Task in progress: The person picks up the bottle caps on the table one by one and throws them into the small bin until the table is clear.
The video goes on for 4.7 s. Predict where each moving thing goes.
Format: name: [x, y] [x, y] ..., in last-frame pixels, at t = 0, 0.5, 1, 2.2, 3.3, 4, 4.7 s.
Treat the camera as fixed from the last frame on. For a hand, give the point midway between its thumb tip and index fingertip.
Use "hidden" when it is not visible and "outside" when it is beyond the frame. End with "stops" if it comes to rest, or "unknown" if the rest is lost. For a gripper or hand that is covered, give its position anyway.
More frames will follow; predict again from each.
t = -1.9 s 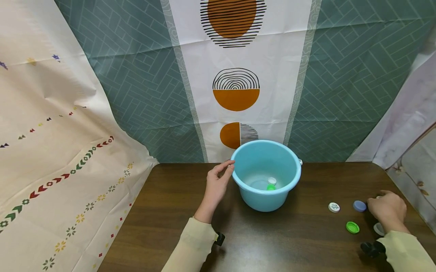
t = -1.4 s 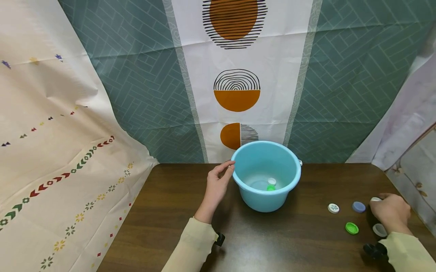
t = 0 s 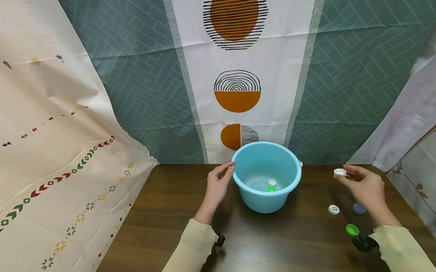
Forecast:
small white bottle cap: [340, 173] [333, 172] [326, 166] [307, 154] [284, 148] [273, 148] [266, 148]
right hand: [340, 172] [333, 171] [326, 166] [306, 154] [282, 148] [272, 147] [265, 149]

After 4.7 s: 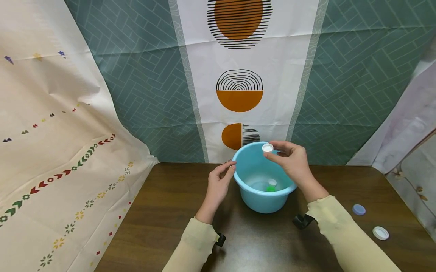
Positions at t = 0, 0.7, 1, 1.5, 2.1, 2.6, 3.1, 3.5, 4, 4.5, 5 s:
blue bottle cap: [359, 209] [359, 209] [359, 209] [359, 209] [359, 209] [359, 209] [360, 207] [357, 207] [352, 199] [343, 185] [333, 173]
right hand: [266, 149] [274, 145] [292, 147] [341, 160] [355, 193] unknown

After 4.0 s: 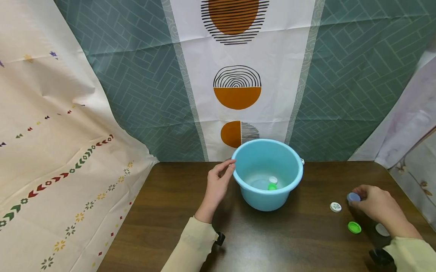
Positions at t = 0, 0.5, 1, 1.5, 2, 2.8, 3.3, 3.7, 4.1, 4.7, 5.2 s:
blue bottle cap: [354, 198] [344, 184] [333, 172] [323, 160] [316, 155] [300, 150] [290, 149] [286, 149] [283, 149] [275, 149] [266, 151]
right hand: [351, 198] [339, 184] [332, 174] [320, 163] [314, 156] [298, 150] [288, 150] [283, 150] [280, 149] [273, 150] [264, 152]

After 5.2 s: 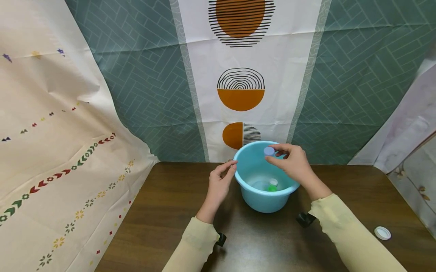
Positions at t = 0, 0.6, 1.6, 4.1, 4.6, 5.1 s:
blue bottle cap: [269, 152] [264, 152] [260, 185] stops
wide white bottle cap: [382, 233] [382, 233] [382, 233] hidden hidden [356, 206]
right hand: [266, 153] [261, 154] [289, 149] unknown

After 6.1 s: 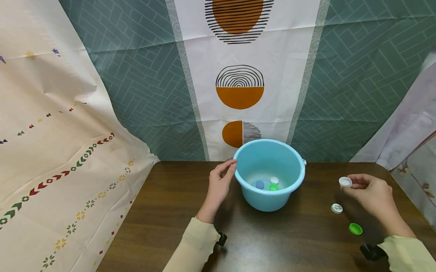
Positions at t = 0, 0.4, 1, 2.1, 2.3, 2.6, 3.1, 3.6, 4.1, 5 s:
wide white bottle cap: [345, 182] [339, 175] [329, 163] [315, 153] [312, 151] [307, 149] [294, 148] [282, 149] [274, 149] [268, 148]
right hand: [343, 183] [338, 176] [328, 165] [314, 154] [311, 153] [306, 150] [292, 149] [280, 149] [272, 149] [268, 149]

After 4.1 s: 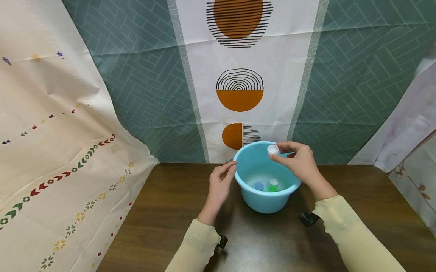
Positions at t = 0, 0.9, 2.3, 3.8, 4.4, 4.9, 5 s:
white bottle cap with green print: [335, 209] [335, 209] [335, 209] [335, 209] [335, 207] [333, 195] [332, 192]
right hand: [272, 151] [267, 150] [319, 165] [333, 213] [334, 210] [330, 198] [329, 196]

